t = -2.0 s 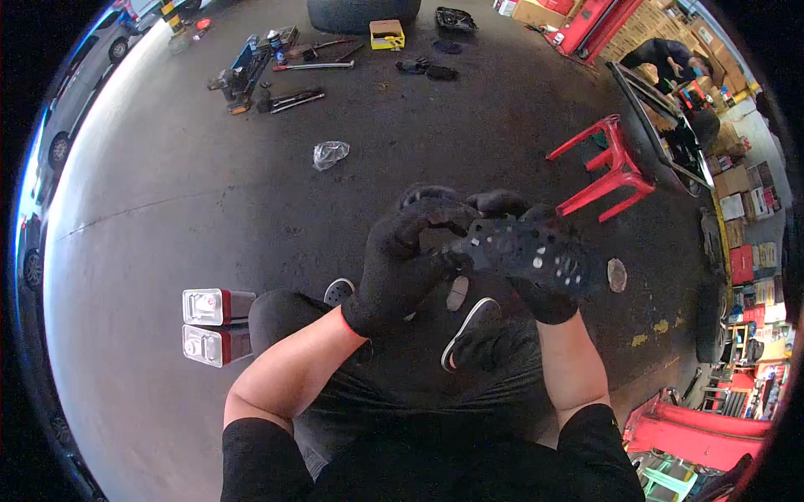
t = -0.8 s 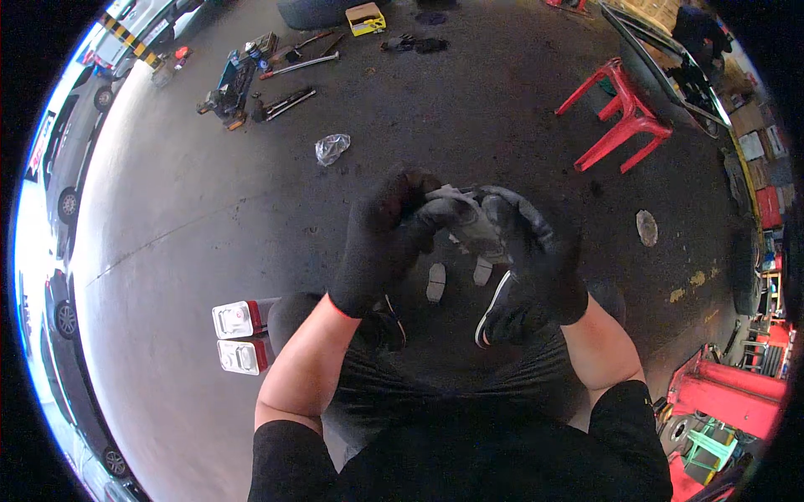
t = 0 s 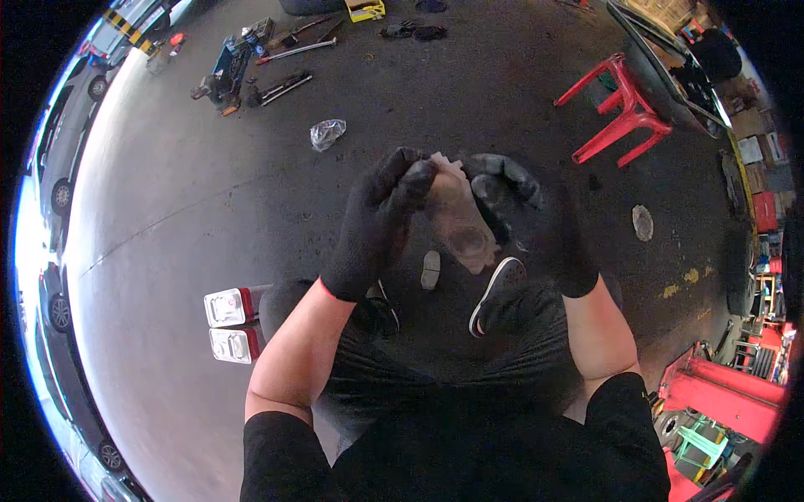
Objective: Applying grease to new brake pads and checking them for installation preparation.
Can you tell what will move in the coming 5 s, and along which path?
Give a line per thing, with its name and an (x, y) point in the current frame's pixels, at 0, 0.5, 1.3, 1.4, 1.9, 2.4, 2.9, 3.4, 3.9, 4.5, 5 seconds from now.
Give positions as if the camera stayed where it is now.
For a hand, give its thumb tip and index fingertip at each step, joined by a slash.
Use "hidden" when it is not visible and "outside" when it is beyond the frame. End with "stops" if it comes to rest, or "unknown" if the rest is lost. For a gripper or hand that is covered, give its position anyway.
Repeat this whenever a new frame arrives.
black perforated brake shim: hidden hidden (460, 211) (461, 209) (433, 124) (431, 144) (430, 166) (372, 129) (390, 146) (398, 145) (396, 146)
shiny metal brake shim: (460, 213) (449, 216) (462, 196) (462, 194) (439, 145) (470, 193) (482, 182) (483, 140) (521, 138) (527, 151) (525, 153)
left hand: (423, 166)/(436, 168) (427, 161)/(444, 172) (444, 209)/(453, 187) (442, 207)/(450, 188) (393, 152)/(406, 138) (426, 180)/(444, 177) (418, 165)/(436, 166) (357, 141)/(378, 132) (396, 174)/(405, 149) (414, 171)/(425, 147) (424, 163)/(426, 151)
right hand: (481, 182)/(471, 164) (482, 188)/(472, 159) (485, 177)/(477, 173) (480, 178)/(473, 177) (493, 152)/(482, 137) (500, 161)/(491, 136) (508, 152)/(502, 123) (502, 163)/(488, 144) (486, 179)/(473, 165) (484, 182)/(475, 162) (477, 180)/(470, 159)

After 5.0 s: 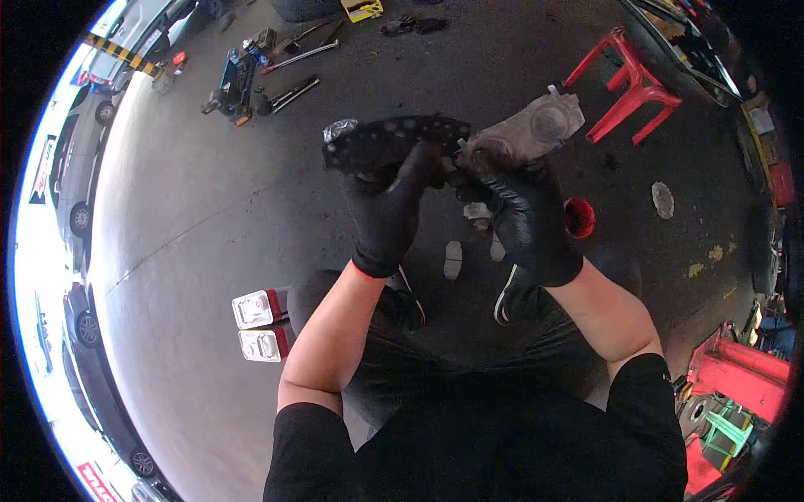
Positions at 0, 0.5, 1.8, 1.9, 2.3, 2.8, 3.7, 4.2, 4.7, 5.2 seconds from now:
black perforated brake shim: (396, 142) (415, 159) (402, 136) (404, 139) (404, 135) (446, 165) (441, 137) hidden hidden hidden
shiny metal brake shim: (523, 136) (524, 140) (541, 138) (543, 147) (496, 131) (479, 143) (467, 154) (467, 167) (464, 166) (458, 168)
left hand: (424, 155)/(425, 143) (432, 165)/(441, 144) (425, 178)/(434, 156) (428, 178)/(438, 157) (423, 171)/(440, 168) (434, 182)/(446, 171) (423, 206)/(432, 178) (449, 175)/(457, 167) (452, 173)/(461, 168) (446, 163)/(452, 156)
right hand: (477, 167)/(469, 147) (471, 175)/(468, 163) (509, 176)/(503, 140) (513, 179)/(506, 140) (505, 172)/(490, 144) (497, 150)/(488, 139) (483, 165)/(480, 160) (484, 174)/(479, 166) (486, 180)/(475, 141) (486, 169)/(477, 160)

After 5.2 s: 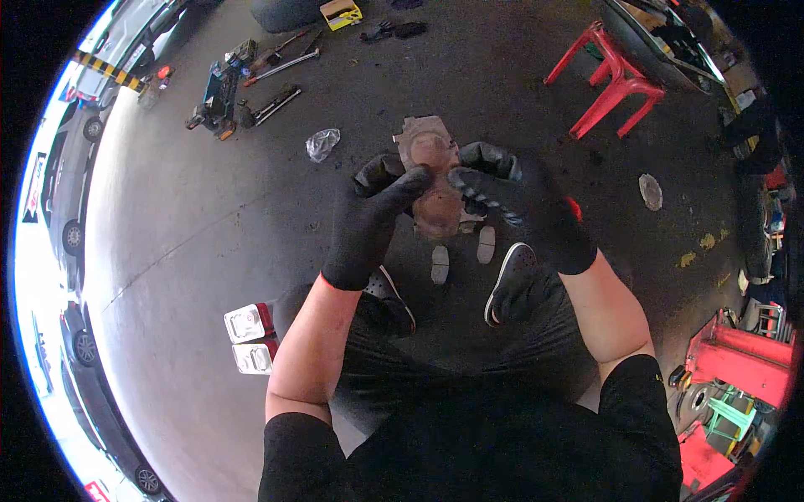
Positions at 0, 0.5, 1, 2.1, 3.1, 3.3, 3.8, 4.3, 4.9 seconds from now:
black perforated brake shim: hidden (407, 151) (441, 204) (417, 187) (407, 154) (408, 155) (413, 161) stops
shiny metal brake shim: (431, 177) (384, 144) hidden hidden hidden hidden (430, 154) (426, 149) hidden
left hand: (418, 174)/(425, 165) (425, 196)/(421, 162) (426, 190)/(447, 173) (406, 166)/(419, 151) (404, 166)/(417, 147) (407, 167)/(420, 150) (397, 171)/(416, 152) (377, 168)/(408, 139) (395, 170)/(418, 154)
right hand: (459, 177)/(450, 168) (437, 200)/(428, 165) (476, 155)/(452, 147) (464, 164)/(450, 145) (449, 194)/(442, 166) (453, 188)/(443, 162) (463, 181)/(448, 165) (467, 190)/(448, 163) (443, 200)/(440, 177)

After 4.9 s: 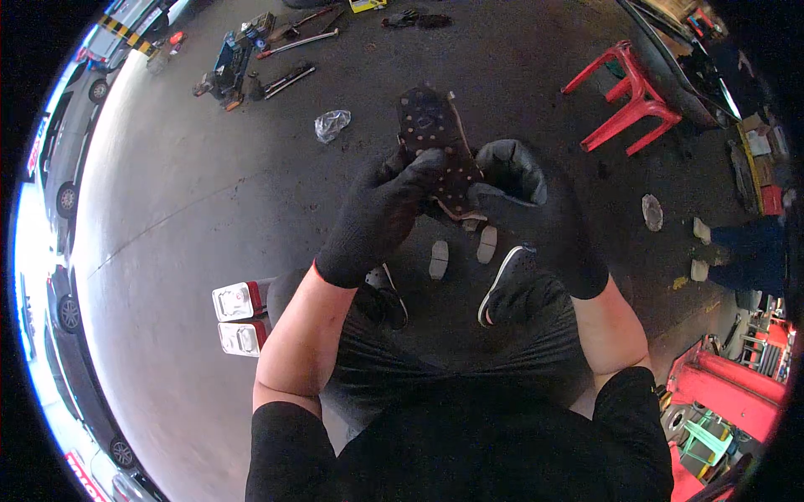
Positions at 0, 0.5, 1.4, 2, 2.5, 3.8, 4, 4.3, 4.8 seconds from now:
black perforated brake shim: (441, 153) (441, 152) (435, 150) (427, 152) (427, 155) (460, 192) (458, 194) (459, 196) (434, 174)
left hand: (428, 156)/(450, 144) (433, 158)/(451, 148) (436, 164)/(446, 140) (429, 165)/(432, 139) (427, 165)/(436, 146) (449, 187)/(464, 171) (448, 180)/(462, 171) (454, 192)/(464, 181) (446, 183)/(449, 168)
right hand: (474, 194)/(472, 170) (474, 197)/(475, 174) (487, 202)/(475, 194) (471, 211)/(460, 207) (467, 207)/(457, 204) (512, 167)/(489, 139) (504, 167)/(482, 134) (500, 172)/(477, 141) (510, 143)/(487, 131)

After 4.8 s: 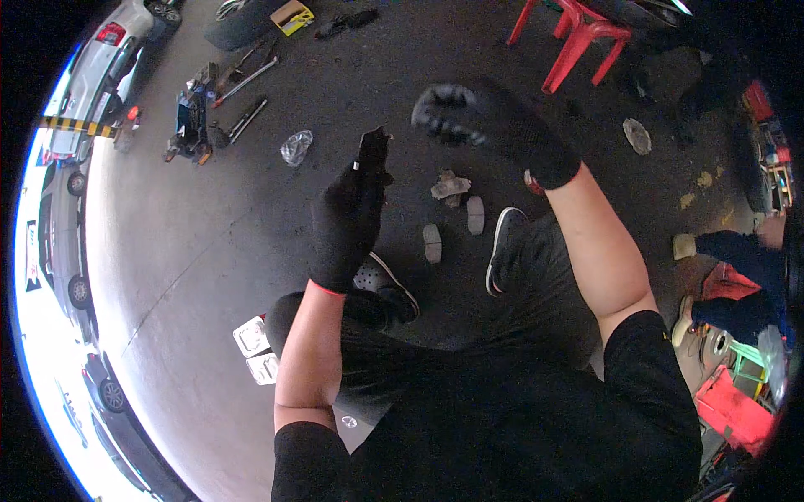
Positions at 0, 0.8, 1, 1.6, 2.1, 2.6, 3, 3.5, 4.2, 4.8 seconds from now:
shiny metal brake shim: hidden (411, 144) (399, 143) (438, 203) (436, 205) (436, 203) (447, 120) (491, 88) (480, 77) (474, 82)
new brake pad: (432, 243) (432, 243) (432, 243) (432, 243) (432, 243) (432, 243) (432, 243) (432, 243) (429, 247) (402, 251)
left hand: (381, 174)/(383, 158) (382, 187)/(362, 140) (370, 194)/(356, 152) (421, 298)/(428, 272) (415, 299)/(428, 257) (421, 291)/(424, 254) (400, 283)/(408, 252) (421, 210)/(408, 206) (439, 250)/(419, 246) (412, 252)/(406, 241)
right hand: (418, 115)/(399, 112) (415, 159)/(399, 136) (404, 160)/(386, 134) (433, 208)/(439, 199) (432, 210)/(437, 204) (424, 196)/(429, 192) (439, 117)/(444, 116) (493, 66)/(486, 60) (496, 62)/(484, 53) (480, 67)/(466, 58)

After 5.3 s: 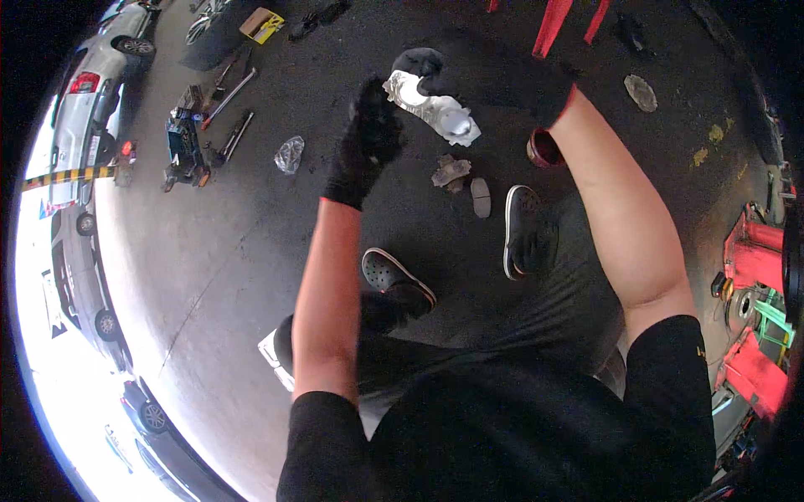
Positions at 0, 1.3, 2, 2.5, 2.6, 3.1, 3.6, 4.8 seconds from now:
shiny metal brake shim: (431, 108) (387, 124) (344, 137) (338, 154) (339, 152) (342, 154) (346, 156) (305, 173)
new brake pad: (374, 113) (272, 181) (263, 186) (281, 187) (278, 187) (282, 181) (285, 176) (259, 193)
left hand: (360, 113)/(377, 91) (259, 164)/(315, 138) (278, 180)/(304, 133) (315, 174)/(340, 137) (301, 175)/(336, 137) (320, 173)/(342, 136) (381, 186)/(338, 142) (299, 189)/(312, 145)
right hand: (431, 92)/(408, 77) (406, 118)/(392, 111) (366, 124)/(354, 113) (371, 142)/(350, 128) (372, 135)/(352, 127) (366, 143)/(349, 145) (357, 147)/(364, 143) (347, 179)/(363, 165)

